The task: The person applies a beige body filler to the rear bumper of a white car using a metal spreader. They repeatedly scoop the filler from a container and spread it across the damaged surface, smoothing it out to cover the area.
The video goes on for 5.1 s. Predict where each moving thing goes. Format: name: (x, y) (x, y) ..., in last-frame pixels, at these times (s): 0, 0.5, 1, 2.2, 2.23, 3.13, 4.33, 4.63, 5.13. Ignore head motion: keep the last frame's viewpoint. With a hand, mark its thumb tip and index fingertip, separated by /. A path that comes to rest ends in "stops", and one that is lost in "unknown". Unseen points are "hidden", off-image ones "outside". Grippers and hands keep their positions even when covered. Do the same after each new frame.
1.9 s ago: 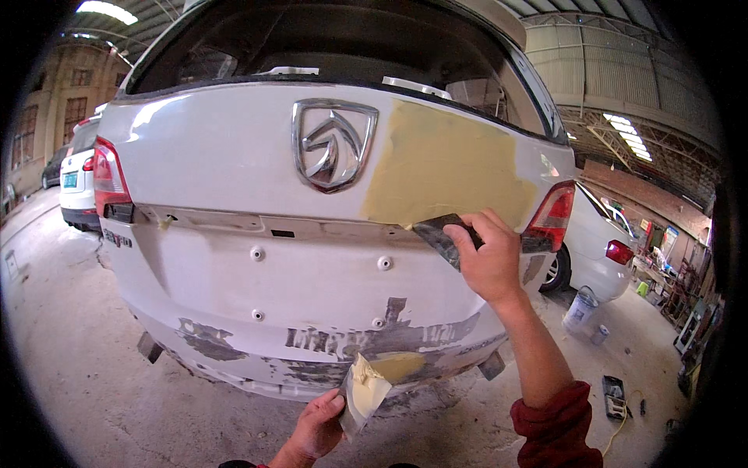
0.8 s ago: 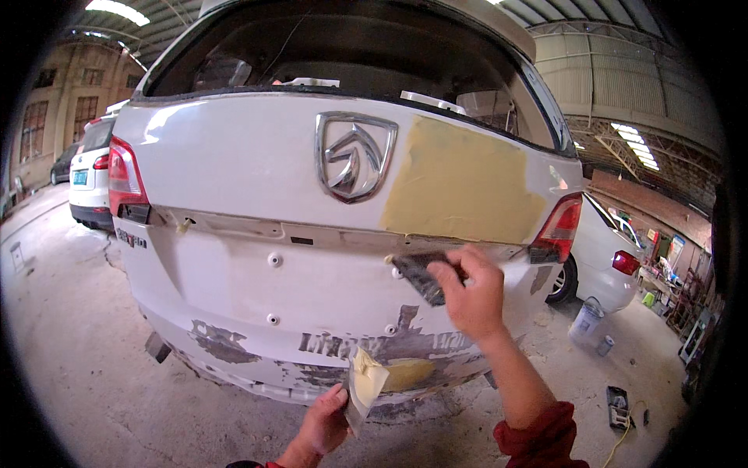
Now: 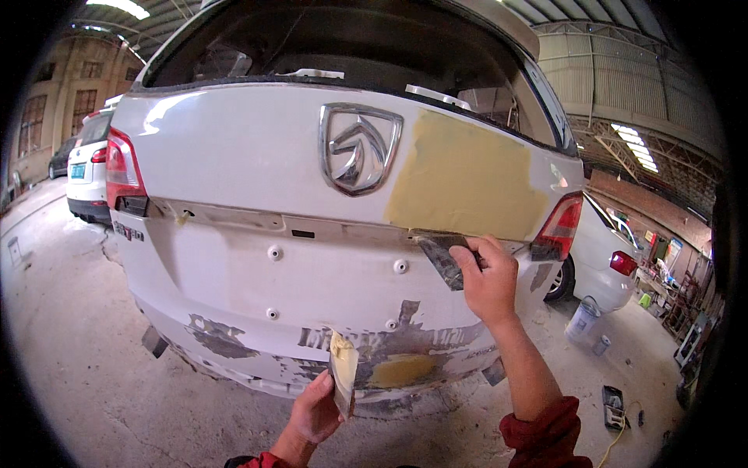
dark metal spreader: (444, 256) (439, 251) (408, 244) (507, 251) (505, 251) (453, 255) (416, 390) (434, 390) (426, 392)
metal plate with beige filler: (342, 373) (348, 375) (348, 376) (356, 387) (356, 387) (352, 385) (376, 401) (371, 393) (383, 396)
left hand: (323, 374)/(346, 369) (328, 382)/(344, 370) (325, 380)/(344, 372) (337, 390)/(359, 382) (337, 390)/(358, 382) (335, 389)/(350, 380) (360, 399)/(366, 393) (353, 398)/(361, 393) (367, 406)/(378, 402)
right hand: (457, 250)/(465, 246) (453, 239)/(459, 239) (423, 238)/(429, 236) (520, 245)/(523, 241) (518, 244)/(522, 239) (467, 253)/(471, 249) (422, 401)/(426, 392) (448, 386)/(446, 390) (435, 405)/(437, 394)

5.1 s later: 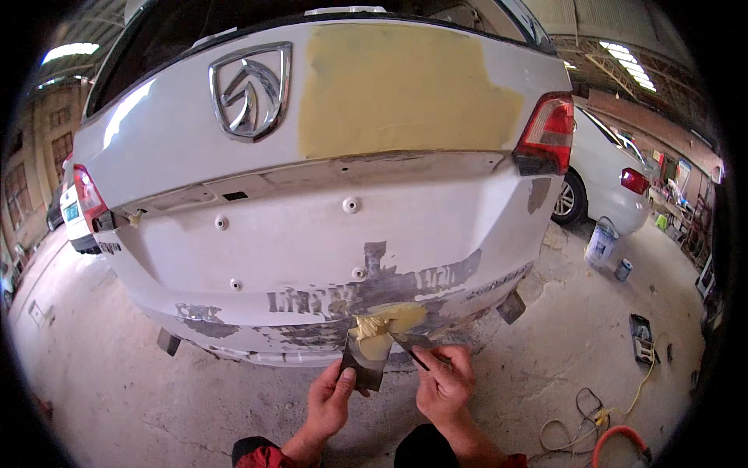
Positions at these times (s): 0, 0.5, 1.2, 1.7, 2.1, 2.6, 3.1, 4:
dark metal spreader: (410, 346) (418, 327) (427, 351) (440, 292) (443, 195) (466, 181) (388, 336) (494, 158)
metal plate with beige filler: (367, 355) (381, 364) (365, 352) (347, 351) (349, 352) (353, 353) (356, 367) (333, 353)
left hand: (349, 369)/(364, 361) (355, 373)/(368, 369) (345, 369)/(355, 362) (328, 365)/(340, 357) (329, 362)/(339, 354) (332, 363)/(343, 354) (329, 365)/(343, 360) (310, 359)/(326, 349)
right hand: (422, 361)/(423, 349) (435, 347)/(426, 356) (444, 340)/(444, 348) (454, 279)/(462, 298) (462, 176)/(456, 182) (486, 164)/(480, 167) (396, 292)/(378, 290) (485, 182)/(494, 159)

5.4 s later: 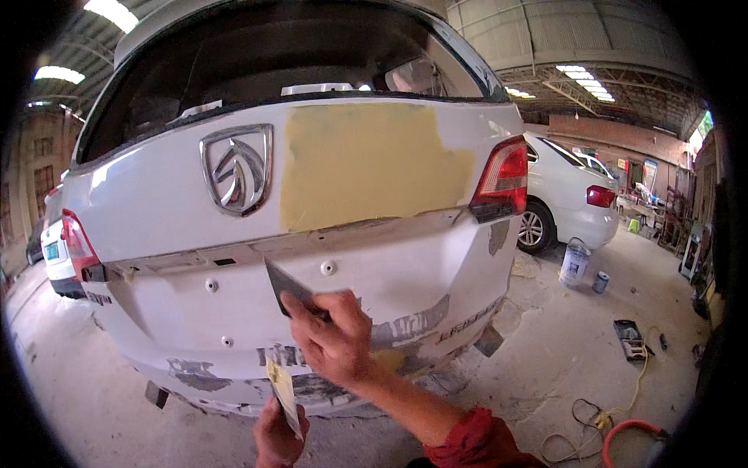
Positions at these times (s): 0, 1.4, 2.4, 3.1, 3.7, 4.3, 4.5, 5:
dark metal spreader: (288, 289) (450, 221) (384, 253) (397, 392) (422, 419) (465, 395) (456, 390) (464, 389)
metal plate with beige filler: (284, 395) (325, 402) (325, 402) (327, 393) (409, 426) (404, 420) (417, 431) (423, 418)
left hand: (269, 402)/(283, 392) (308, 407)/(321, 395) (306, 402)/(324, 394) (323, 407)/(325, 395) (404, 451)/(402, 419) (392, 432)/(397, 422) (403, 443)/(407, 434) (410, 431)/(414, 425)
right hand: (299, 319)/(286, 297) (458, 210)/(464, 205) (401, 249)/(407, 242) (408, 388)/(408, 381) (433, 400)/(417, 402) (489, 393)/(476, 392) (470, 399)/(462, 407) (485, 398)/(483, 404)

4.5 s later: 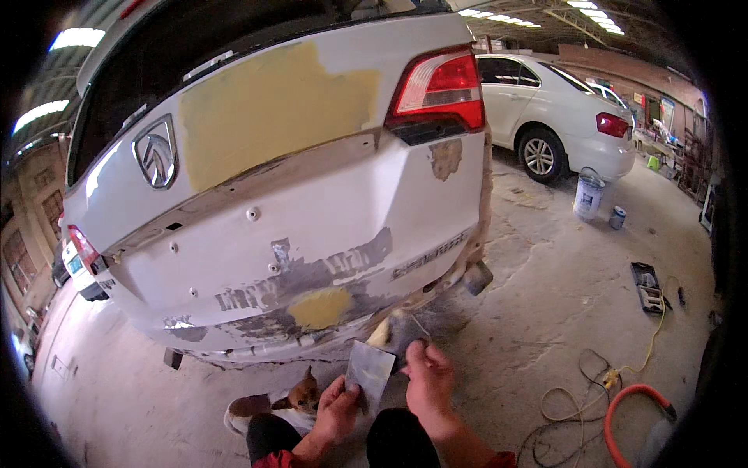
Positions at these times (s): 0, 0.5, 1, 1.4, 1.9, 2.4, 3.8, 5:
dark metal spreader: (399, 335) (413, 333) (418, 343) (477, 278) (458, 172) (448, 161) (459, 165) (455, 196)
metal plate with beige filler: (368, 376) (373, 363) (394, 337) (351, 255) (346, 258) (336, 253) stops
left hand: (351, 388)/(358, 378) (357, 375)/(365, 369) (376, 353)/(380, 348) (338, 277)/(342, 273) (336, 278)/(328, 263) (328, 270)/(329, 269) stops
right hand: (413, 346)/(407, 354) (437, 346)/(435, 353) (420, 364)/(411, 350) (492, 273)/(492, 263) (461, 195)/(449, 177) (447, 181)/(436, 168) (463, 190)/(449, 171) (456, 213)/(445, 199)

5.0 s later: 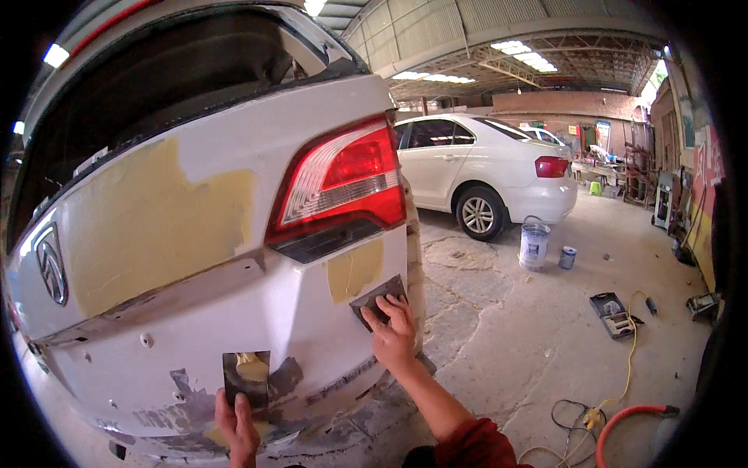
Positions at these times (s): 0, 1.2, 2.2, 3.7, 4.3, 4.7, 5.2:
dark metal spreader: (378, 301) (377, 312) (335, 292) (360, 271) (400, 270) (388, 254) (334, 284)
right hand: (381, 319)/(365, 307) (376, 334)/(368, 300) (331, 326)/(329, 284) (362, 292)/(345, 281) (400, 298)/(399, 258) (387, 293)/(386, 250) (336, 318)/(327, 278)

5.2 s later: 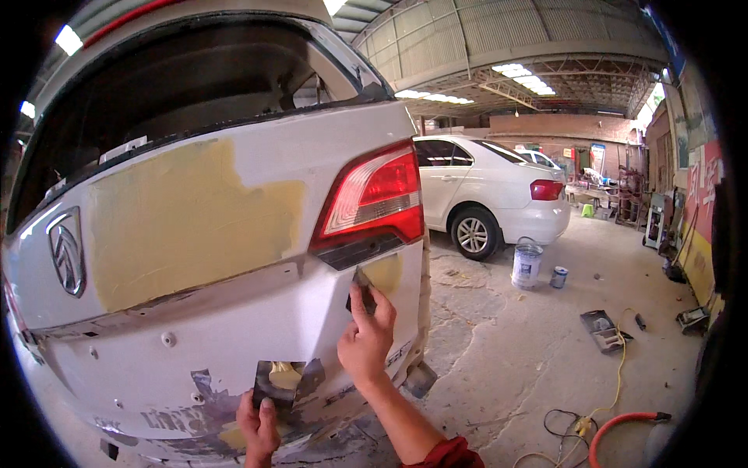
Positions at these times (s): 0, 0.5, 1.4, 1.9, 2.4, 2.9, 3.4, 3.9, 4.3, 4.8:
dark metal spreader: (359, 291) (347, 327) (423, 288) (388, 410) (381, 403) (387, 431) (297, 440) (268, 411) (287, 420) (290, 453)
metal plate with beige filler: (278, 386) (275, 384) (275, 385) (242, 412) outside outside (176, 460) (138, 401) (148, 410) outside
left hand: (266, 401)/(267, 395) (263, 402)/(266, 395) (263, 401)/(265, 397) (233, 430)/(228, 414) outside outside outside/(166, 455) (129, 415)/(136, 409) (140, 423)/(144, 415) outside
right hand: (357, 323)/(354, 285) (354, 351)/(342, 320) (429, 312)/(428, 284) (401, 405)/(401, 395) (387, 418)/(382, 407) (406, 440)/(408, 423) (306, 453)/(300, 436) (269, 427)/(246, 418) (294, 438)/(270, 427) outside/(289, 465)

